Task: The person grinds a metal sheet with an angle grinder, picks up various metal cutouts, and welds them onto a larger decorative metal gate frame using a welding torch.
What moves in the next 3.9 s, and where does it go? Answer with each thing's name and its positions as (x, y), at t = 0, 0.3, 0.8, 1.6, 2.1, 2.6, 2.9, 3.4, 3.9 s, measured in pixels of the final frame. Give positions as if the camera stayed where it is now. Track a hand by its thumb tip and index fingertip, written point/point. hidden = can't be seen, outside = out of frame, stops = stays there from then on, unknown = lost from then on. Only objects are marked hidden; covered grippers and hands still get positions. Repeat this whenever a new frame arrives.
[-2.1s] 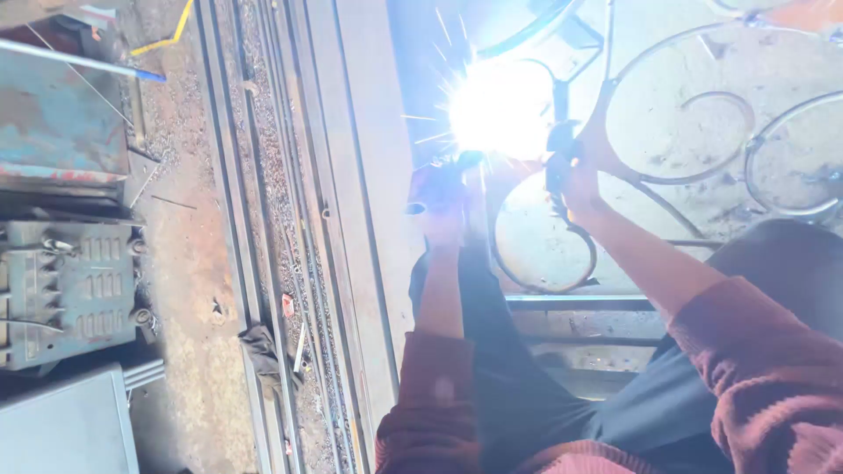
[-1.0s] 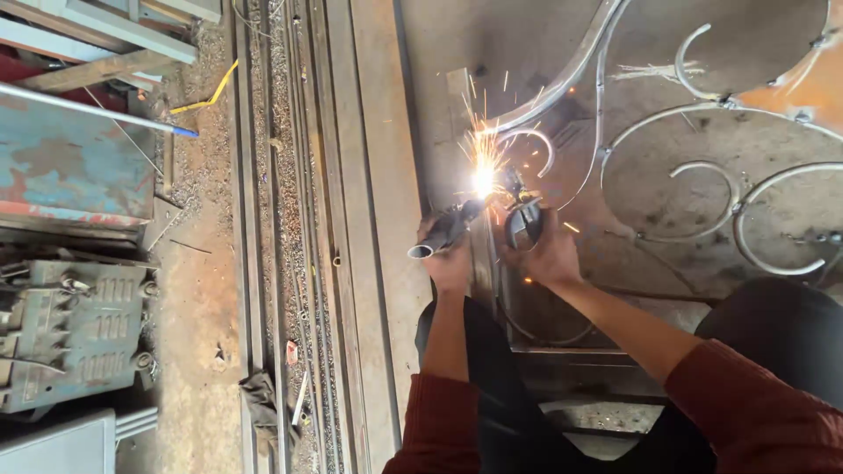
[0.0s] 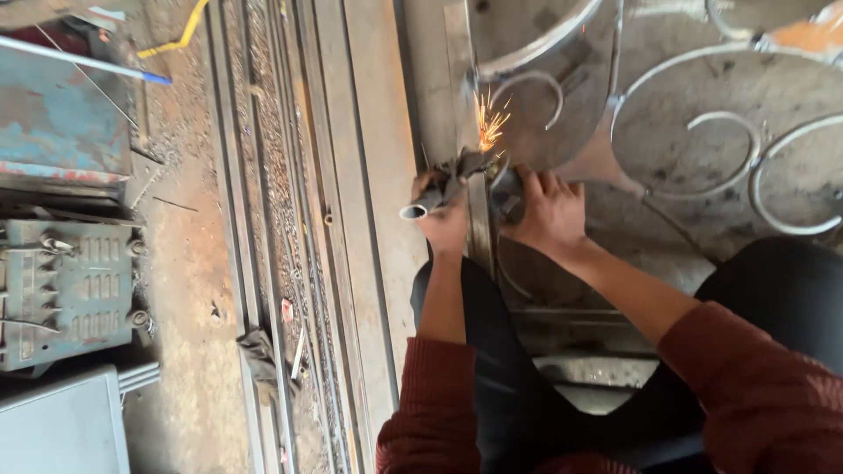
welding electrode holder: (507, 188) (544, 163) (527, 179) (526, 180) (529, 189) (529, 174) (531, 173) (546, 153) (548, 177)
right hand: (504, 223)/(524, 170) (520, 194)/(556, 150) (509, 212)/(547, 163) (508, 215)/(544, 165) (509, 211)/(537, 162) (509, 202)/(544, 159) (512, 206)/(542, 164) (523, 189)/(568, 133) (531, 217)/(565, 167)

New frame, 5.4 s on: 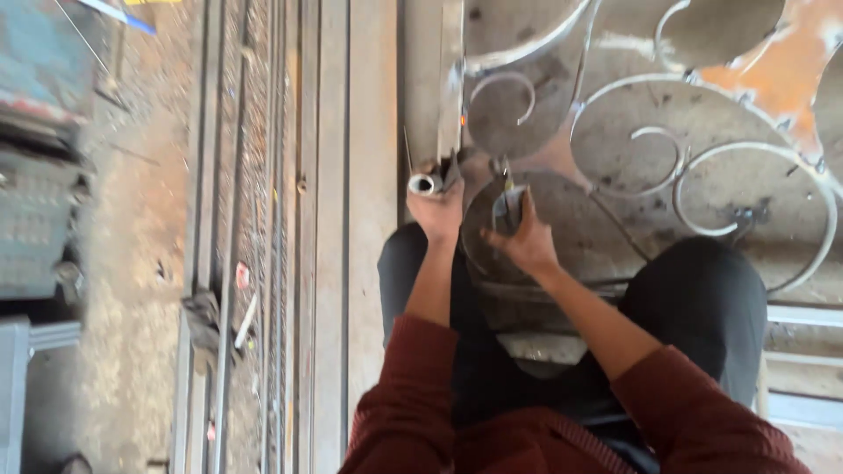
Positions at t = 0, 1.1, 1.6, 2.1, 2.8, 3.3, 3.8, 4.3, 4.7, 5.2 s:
welding electrode holder: (508, 207) (504, 212) (508, 200) (492, 206) (535, 245) (515, 285) (503, 286) (493, 282) (491, 282) (500, 276)
short steel pipe with angled end: (443, 174) (438, 178) (435, 182) (430, 186) (441, 184) (442, 231) (440, 239) (432, 238) stops
small dark rag: (447, 167) (435, 170) (437, 176) (431, 180) (442, 180) (443, 226) (440, 234) (428, 232) stops
left hand: (458, 177)/(434, 165) (454, 177)/(433, 166) (451, 183)/(431, 172) (449, 183)/(428, 174) (456, 190)/(433, 177) (453, 236)/(432, 222) (454, 243)/(432, 230) stops
right hand: (484, 233)/(532, 188) (477, 250)/(520, 190) (484, 236)/(533, 177) (478, 241)/(519, 181) (519, 237)/(559, 200) (507, 275)/(554, 230) (491, 282)/(540, 224) (482, 293)/(526, 230) (477, 294)/(521, 230) (489, 280)/(525, 226)

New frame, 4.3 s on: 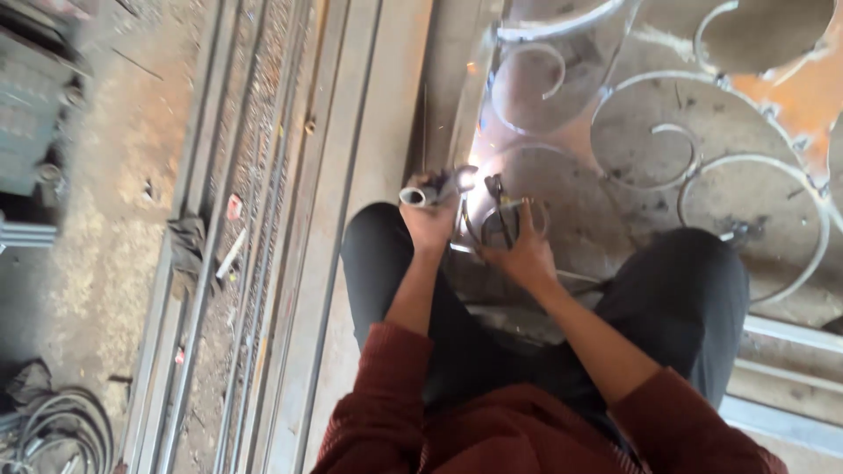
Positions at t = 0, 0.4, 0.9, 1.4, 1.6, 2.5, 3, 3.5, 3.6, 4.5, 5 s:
welding electrode holder: (502, 221) (498, 221) (506, 214) (549, 192) (579, 199) (776, 100) (750, 81) (718, 71) (707, 73) (685, 88) (685, 88)
short steel pipe with angled end: (439, 187) (437, 188) (440, 189) (427, 186) (391, 191) (440, 190) (538, 267) (579, 257) (580, 252) (537, 181) (557, 33)
small dark rag: (436, 180) (433, 181) (439, 183) (425, 179) (387, 176) (451, 180) hidden hidden hidden (534, 157) (357, 202)
left hand: (453, 188)/(436, 176) (461, 186)/(437, 179) (457, 190)/(440, 177) (444, 185)/(426, 177) (401, 181)/(379, 178) (467, 193)/(449, 176) (545, 278)/(547, 251) (588, 269)/(591, 241) (593, 263)/(594, 237) (539, 185)/(523, 148) (366, 202)/(355, 195)
right hand: (478, 251)/(531, 198) (472, 251)/(527, 198) (486, 242)/(530, 195) (516, 204)/(542, 185) (576, 180)/(579, 186) (760, 128)/(793, 80) (745, 109)/(760, 86) (711, 109)/(728, 74) (699, 117)/(716, 71) (553, 222)/(549, 205) (529, 53)/(544, 29)

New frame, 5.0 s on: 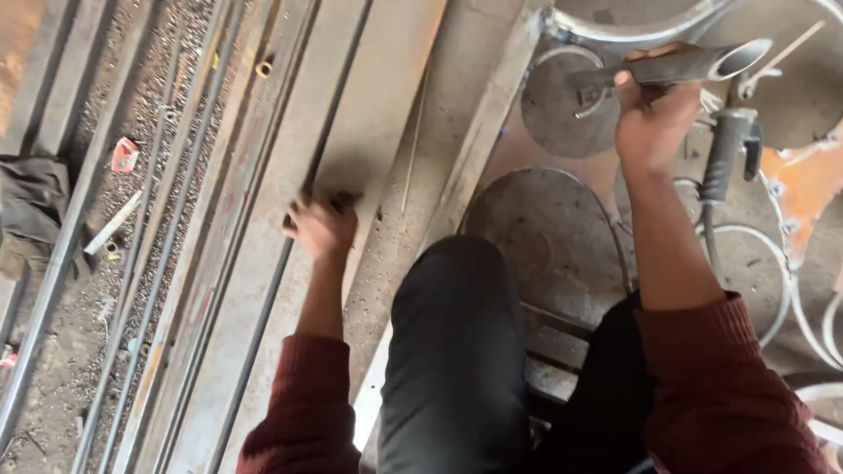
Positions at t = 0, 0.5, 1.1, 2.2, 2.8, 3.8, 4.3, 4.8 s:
short steel pipe with angled end: (669, 68) (652, 87) (624, 56) (652, 74) (607, 72) (600, 166) (613, 224) (584, 223)
left hand: (345, 204)/(331, 193) (364, 212)/(344, 199) (362, 217)/(343, 203) (362, 220)/(339, 205) (360, 217)/(336, 202) (363, 215)/(342, 201) (361, 215)/(341, 200) (366, 220)/(347, 205)
right hand: (621, 81)/(655, 58) (588, 80)/(615, 69) (575, 59)/(603, 43) (645, 57)/(675, 61) (596, 74)/(625, 67) (593, 148)/(605, 149) (576, 212)/(582, 213) (557, 211)/(570, 209)

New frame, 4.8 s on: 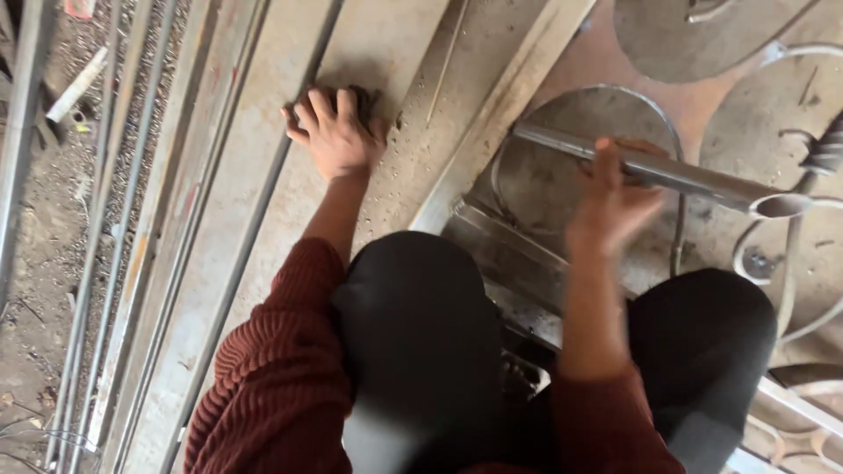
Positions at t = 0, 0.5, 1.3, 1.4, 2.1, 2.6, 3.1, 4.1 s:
short steel pipe with angled end: (661, 171) (658, 171) (609, 184) (682, 193) (658, 169) (727, 180) (763, 173) outside
left hand: (375, 121)/(353, 98) (367, 117)/(345, 92) (373, 116)/(347, 88) (374, 123)/(347, 95) (366, 118)/(339, 87) (365, 122)/(336, 88) (366, 122)/(336, 89) (369, 115)/(347, 94)
right hand: (628, 148)/(647, 149) (612, 142)/(625, 143) (579, 158)/(592, 159) (634, 155)/(647, 160) (620, 143)/(634, 143) (670, 145)/(679, 149) (696, 139)/(718, 143) outside

